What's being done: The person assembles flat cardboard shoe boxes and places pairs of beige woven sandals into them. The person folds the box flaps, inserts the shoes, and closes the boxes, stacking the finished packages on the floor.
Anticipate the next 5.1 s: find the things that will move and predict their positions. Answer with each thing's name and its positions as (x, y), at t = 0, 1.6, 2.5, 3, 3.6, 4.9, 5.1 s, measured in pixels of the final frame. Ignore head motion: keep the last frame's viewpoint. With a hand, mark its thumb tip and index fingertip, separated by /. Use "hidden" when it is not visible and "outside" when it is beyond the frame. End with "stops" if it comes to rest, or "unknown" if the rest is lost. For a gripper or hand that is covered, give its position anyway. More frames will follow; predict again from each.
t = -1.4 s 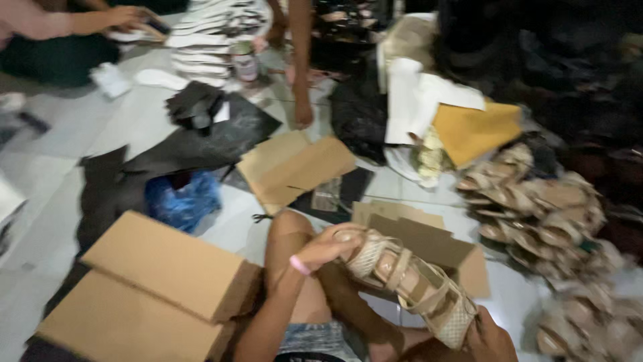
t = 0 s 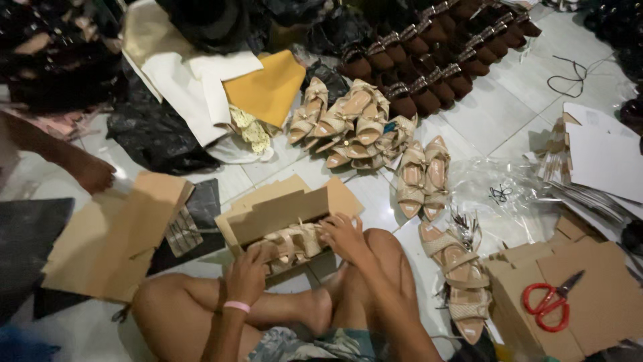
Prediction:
right hand: (321, 236)/(319, 221) (293, 308)/(278, 293) (414, 130)/(419, 129) (412, 152)/(419, 151) (393, 3)/(393, 7) outside outside

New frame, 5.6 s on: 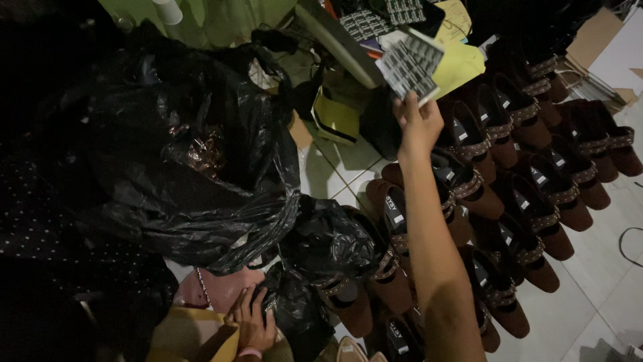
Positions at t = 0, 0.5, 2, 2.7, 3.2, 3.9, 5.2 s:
black printed label sheets: (409, 66) (422, 91) (422, 110) (423, 113) (411, 30) outside outside
right hand: (412, 91)/(409, 89) (418, 120)/(418, 113) (423, 136)/(419, 130) (425, 136)/(426, 130) (429, 26)/(431, 29) (389, 13)/outside outside

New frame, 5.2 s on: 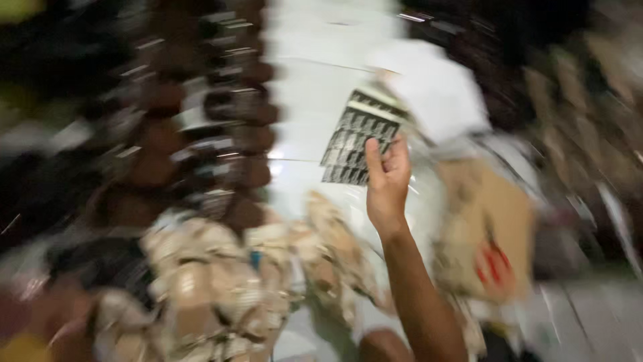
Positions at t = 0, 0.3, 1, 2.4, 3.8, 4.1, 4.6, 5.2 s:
black printed label sheets: (362, 137) outside outside hidden hidden hidden hidden hidden
right hand: (373, 144)/(376, 127) outside outside outside outside outside outside outside

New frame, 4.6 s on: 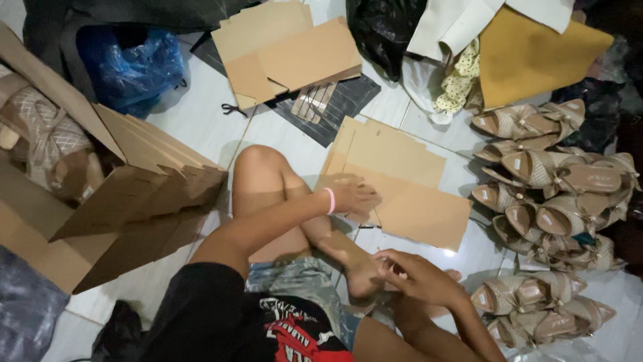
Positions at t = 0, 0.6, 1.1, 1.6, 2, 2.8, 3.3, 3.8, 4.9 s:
cardboard shoe box: (402, 191) (406, 193) (397, 200) (396, 200) (394, 199) (399, 184) (419, 193) stops
beige woven sandal: outside outside outside outside outside outside outside outside (466, 261)
beige woven sandal: outside outside outside outside outside outside outside outside (460, 343)
left hand: (366, 221)/(386, 207) (363, 180)/(355, 151) (366, 182)/(382, 170) (367, 187)/(375, 184) (360, 185)/(374, 175) (341, 137)/(351, 132) (468, 271)/(467, 307) (390, 193)/(391, 197) (459, 247)/(468, 228)
right hand: (382, 272)/(375, 259) (419, 229)/(432, 222) (416, 202)/(428, 202) (425, 226)/(432, 211) (424, 222)/(424, 214) (423, 232)/(440, 232) (442, 303)/(474, 312) outside outside/(473, 357)

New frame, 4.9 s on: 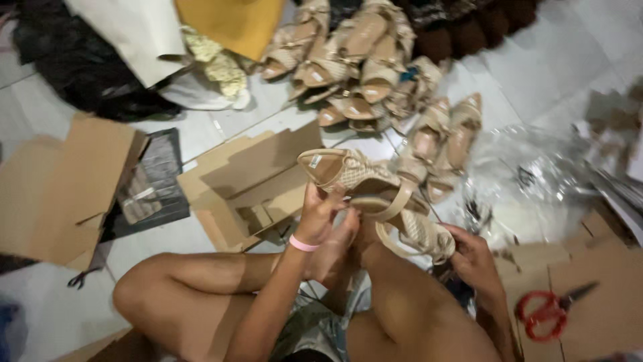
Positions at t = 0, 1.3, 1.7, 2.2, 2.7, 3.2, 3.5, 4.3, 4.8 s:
beige woven sandal: (360, 178) (316, 188) (313, 207) (317, 204) (314, 200) (314, 201) (311, 203) (303, 198) (280, 186)
beige woven sandal: (417, 231) (385, 227) stops
left hand: (336, 182)/(331, 160) (292, 199)/(301, 185) (304, 225)/(298, 202) (291, 221)/(297, 201) (258, 221)/(265, 207) (254, 219)/(255, 212) (251, 219)/(250, 213) (246, 214)/(249, 217) (243, 209)/(241, 200)
right hand: (442, 248)/(434, 229) (360, 198)/(362, 186) (339, 202)/(344, 199) (372, 202)/(366, 181) (370, 186)/(371, 176) (382, 179)/(376, 171) (372, 174)/(374, 170) (376, 157)/(346, 187) (346, 172)/(348, 154)

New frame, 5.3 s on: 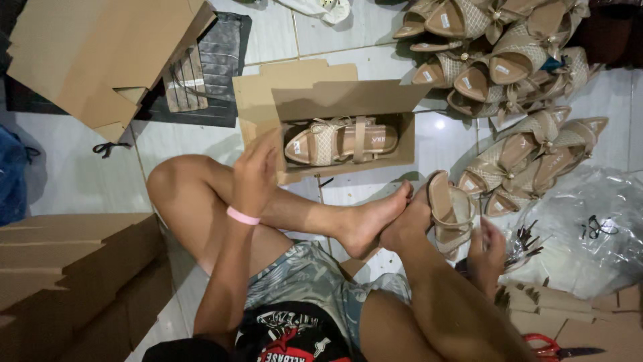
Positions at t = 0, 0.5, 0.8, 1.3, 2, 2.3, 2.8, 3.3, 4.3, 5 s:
beige woven sandal: (340, 142) (345, 142) (359, 142) (359, 142) (359, 142) (359, 142) (359, 142) (359, 142) hidden hidden
beige woven sandal: (451, 213) (450, 217) (445, 204) (453, 220) (429, 217) (445, 199) (426, 186) (413, 175) (350, 142) (345, 140)
left hand: (275, 154)/(281, 129) (303, 148)/(302, 149) (329, 159)/(330, 145) (388, 185)/(409, 155) (363, 186)/(378, 179) (357, 197)/(375, 170) (354, 198)/(358, 176) (349, 196)/(349, 154) (303, 169)/(299, 140) (306, 155)/(279, 137)
right hand: (470, 231)/(478, 220) (441, 251)/(457, 236) (461, 248)/(488, 239) (507, 270)/(533, 267) (484, 235)/(515, 248) (507, 213)/(528, 196) (521, 191)/(496, 186) (465, 190)/(483, 164) (405, 157)/(407, 143) (402, 152)/(413, 128)

